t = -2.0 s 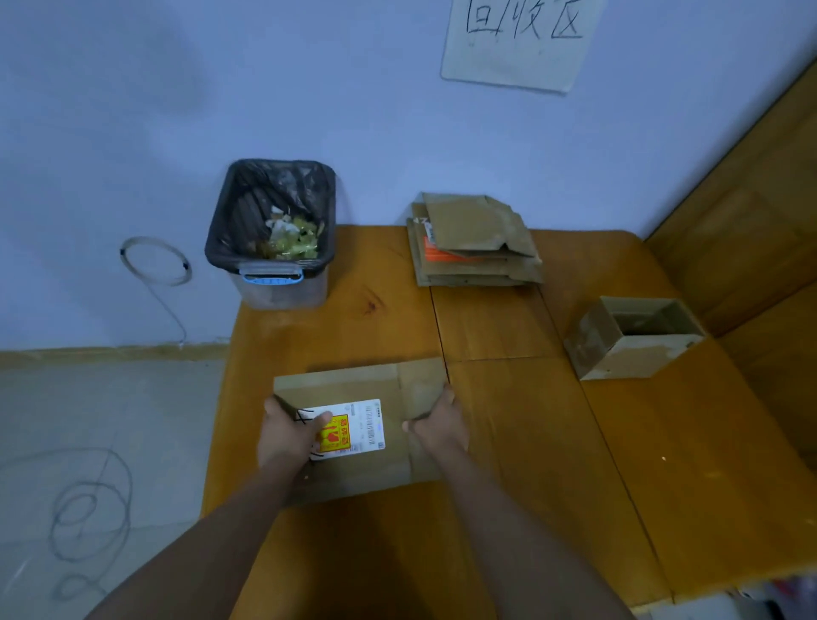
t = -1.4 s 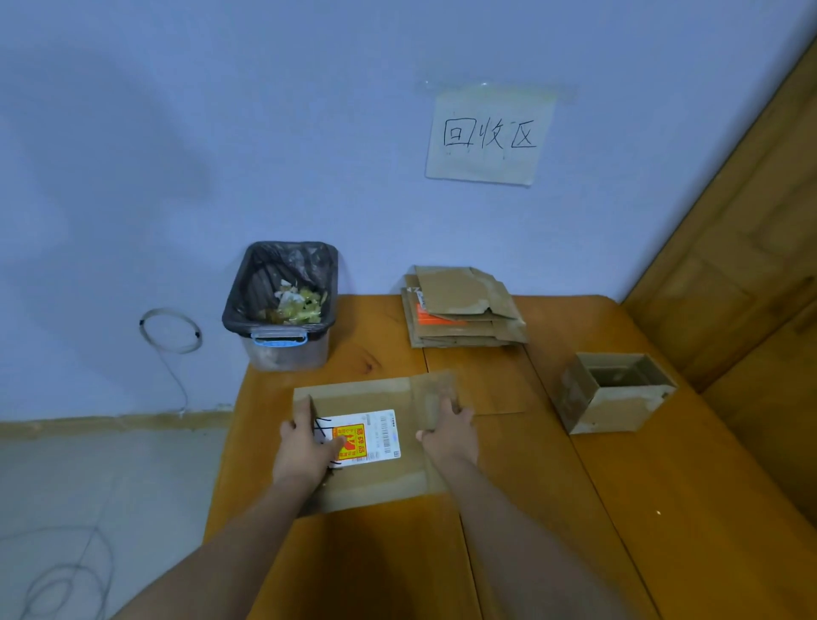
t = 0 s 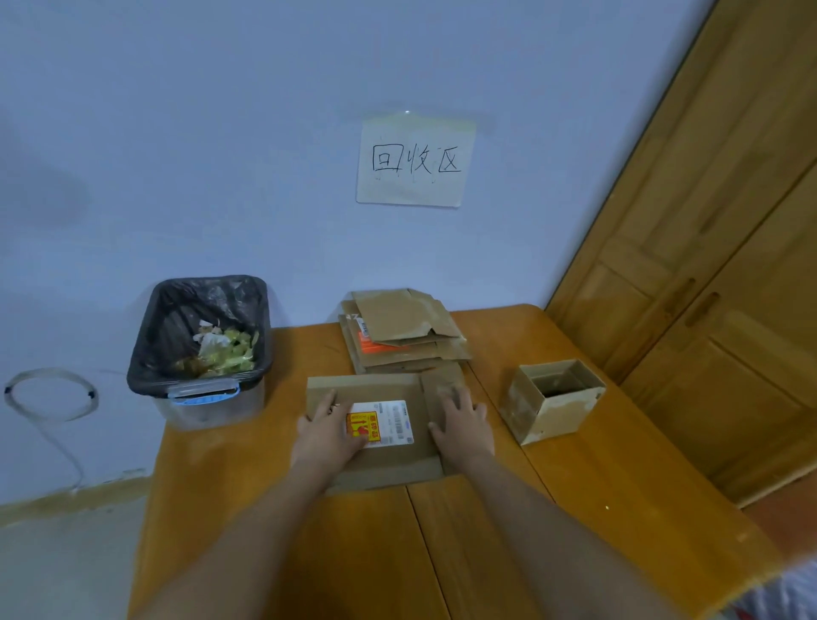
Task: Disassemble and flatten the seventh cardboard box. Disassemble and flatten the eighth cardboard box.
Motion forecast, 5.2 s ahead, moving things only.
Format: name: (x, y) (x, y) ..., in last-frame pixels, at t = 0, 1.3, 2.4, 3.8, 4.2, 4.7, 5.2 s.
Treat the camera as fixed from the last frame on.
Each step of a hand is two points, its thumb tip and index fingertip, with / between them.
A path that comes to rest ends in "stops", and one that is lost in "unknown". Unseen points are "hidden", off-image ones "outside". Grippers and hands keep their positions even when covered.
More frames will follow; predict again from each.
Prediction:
flattened cardboard box with white and yellow label: (387, 427) (411, 310) (404, 318) stops
small brown taped cardboard box: (553, 400) (553, 400) (553, 400) (553, 400) (551, 404) (481, 415) (401, 489)
left hand: (366, 432)/(349, 396) (406, 305)/(386, 292) (401, 326)/(391, 318) (558, 416)/(544, 359) (543, 417)/(542, 365) (477, 433)/(472, 378) (388, 524)/(384, 456)
right hand: (430, 421)/(440, 390) (437, 303)/(439, 288) (434, 316)/(430, 306) (573, 408)/(551, 353) (565, 408)/(548, 365) (496, 430)/(478, 381) (423, 511)/(406, 452)

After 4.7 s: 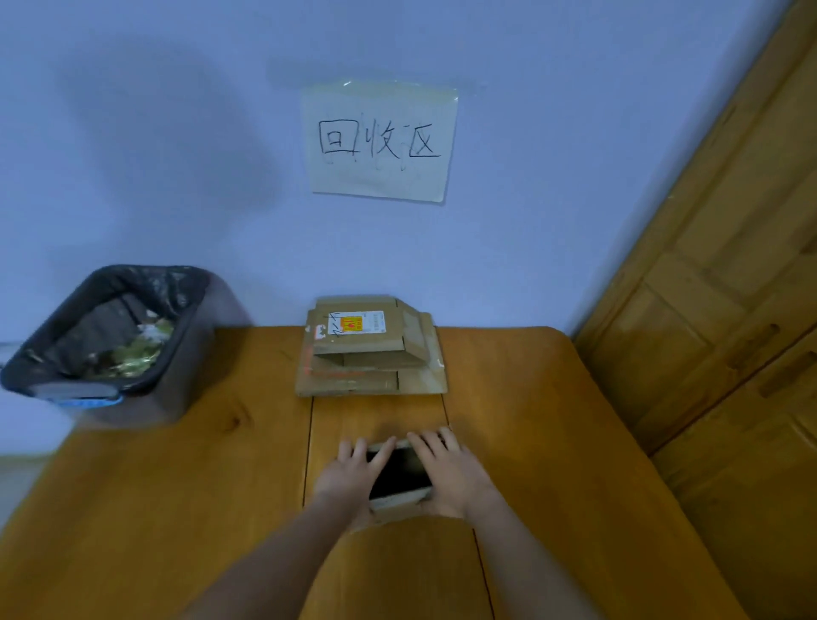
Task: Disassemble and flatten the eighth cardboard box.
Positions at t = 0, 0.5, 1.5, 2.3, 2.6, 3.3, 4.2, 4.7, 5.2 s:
small brown taped cardboard box: (400, 478) (230, 576) outside outside outside (36, 603) outside stops
left hand: (383, 504)/(394, 427) (203, 617)/(224, 521) outside outside/(144, 616) outside (84, 574)/(139, 517) outside/(179, 568) stops
right hand: (414, 503)/(408, 430) (253, 610)/(260, 519) outside outside/(145, 609) outside/(136, 608) (96, 591)/(137, 489) outside outside outside

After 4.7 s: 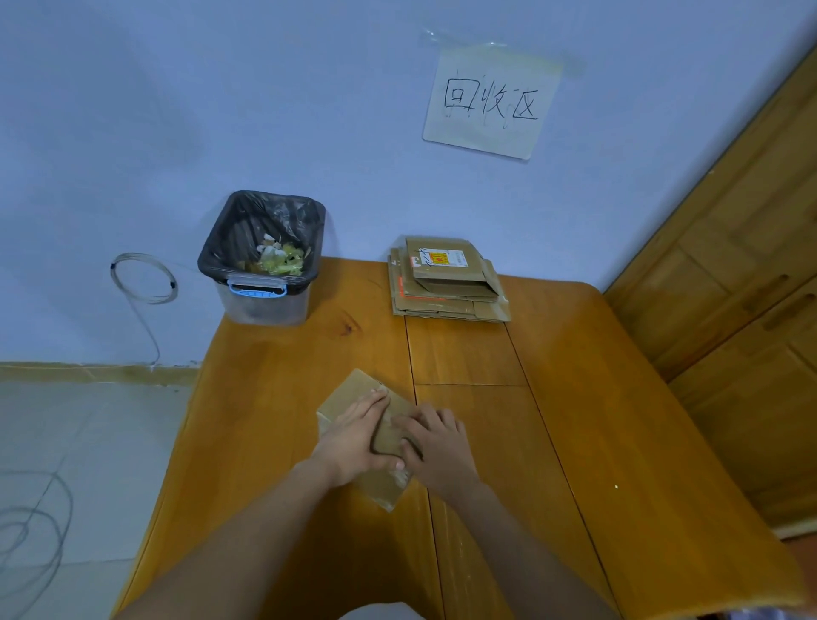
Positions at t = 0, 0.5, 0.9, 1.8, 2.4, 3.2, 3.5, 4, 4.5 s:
right hand: (401, 440)/(394, 420) (405, 440)/(400, 427) (404, 449)/(395, 432) (409, 436)/(406, 409) (412, 446)/(406, 430) (410, 449)/(403, 426) (418, 455)/(408, 439) (413, 451)/(412, 437) (414, 446)/(405, 435)

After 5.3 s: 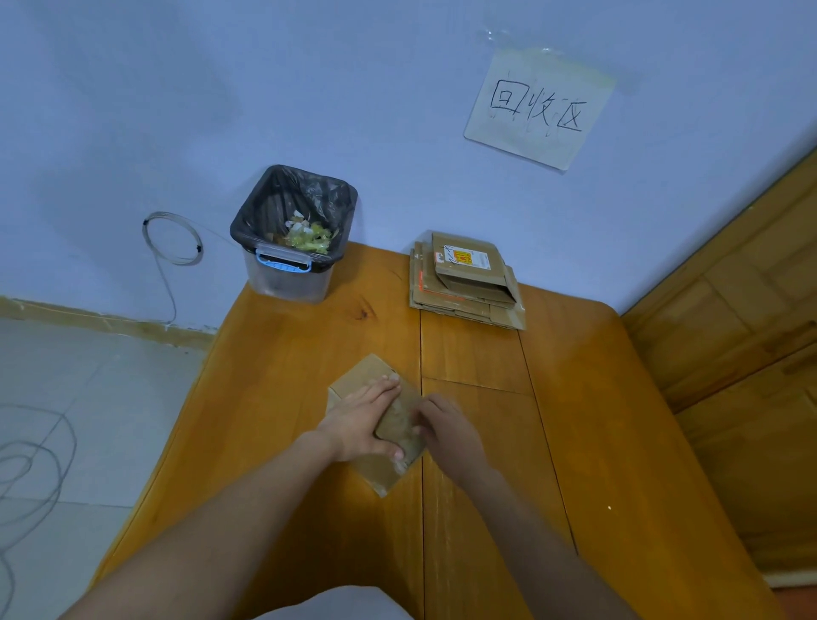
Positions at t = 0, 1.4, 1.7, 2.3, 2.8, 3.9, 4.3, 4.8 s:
small brown taped cardboard box: (379, 423) (379, 425) (376, 424) (380, 424) (381, 423) (383, 424) (407, 430) (406, 462)
left hand: (409, 453)/(399, 377) (410, 456)/(398, 379) (409, 455)/(397, 378) (409, 456)/(401, 379) (406, 453)/(401, 379) (408, 454)/(401, 379) (407, 414)/(386, 365) (417, 446)/(423, 397)
right hand: (418, 424)/(413, 418) (415, 422)/(412, 421) (412, 415)/(409, 418) (420, 425)/(413, 432) (434, 428)/(423, 438) (424, 457)/(419, 451) (439, 391)/(430, 396) (407, 408)/(393, 408)

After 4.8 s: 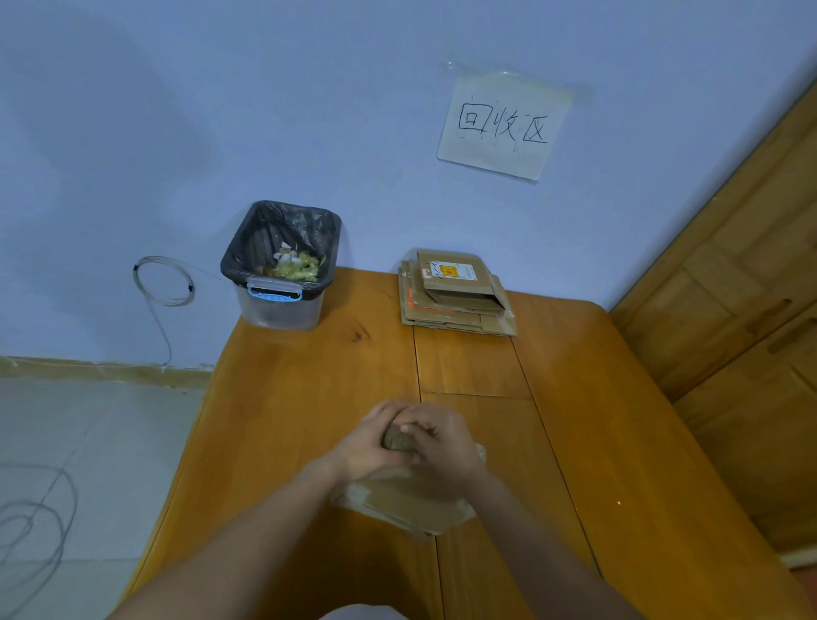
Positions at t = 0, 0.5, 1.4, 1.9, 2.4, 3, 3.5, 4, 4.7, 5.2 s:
small brown taped cardboard box: (411, 476) (401, 475) (406, 478) (408, 476) (412, 476) (413, 477) (412, 479) (424, 475) stops
left hand: (420, 459)/(421, 410) (386, 463)/(386, 413) (385, 470)/(380, 447) (388, 473)/(380, 444) (392, 472)/(383, 439) (399, 480)/(388, 414) (405, 499)/(390, 417) (408, 496)/(394, 414) (409, 503)/(387, 417) (409, 503)/(389, 417)
right hand: (406, 423)/(393, 424) (380, 443)/(370, 441) (384, 455)/(378, 457) (406, 456)/(398, 454) (414, 449)/(419, 445) (396, 461)/(382, 448) (415, 501)/(399, 477) (461, 485)/(453, 485) (432, 467)/(409, 444) (420, 471)/(409, 444)

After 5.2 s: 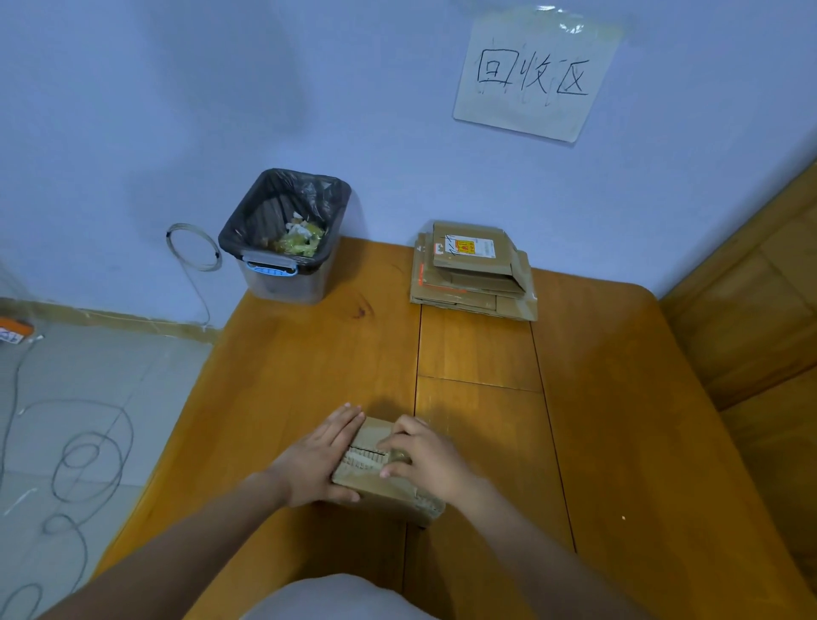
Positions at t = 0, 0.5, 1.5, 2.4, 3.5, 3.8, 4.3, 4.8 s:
right hand: (379, 466)/(375, 436) (386, 450)/(392, 445) (423, 469)/(414, 437) (394, 454)/(391, 451) (425, 469)/(385, 452) (457, 485)/(422, 460) (404, 469)/(377, 436) (441, 491)/(419, 460)

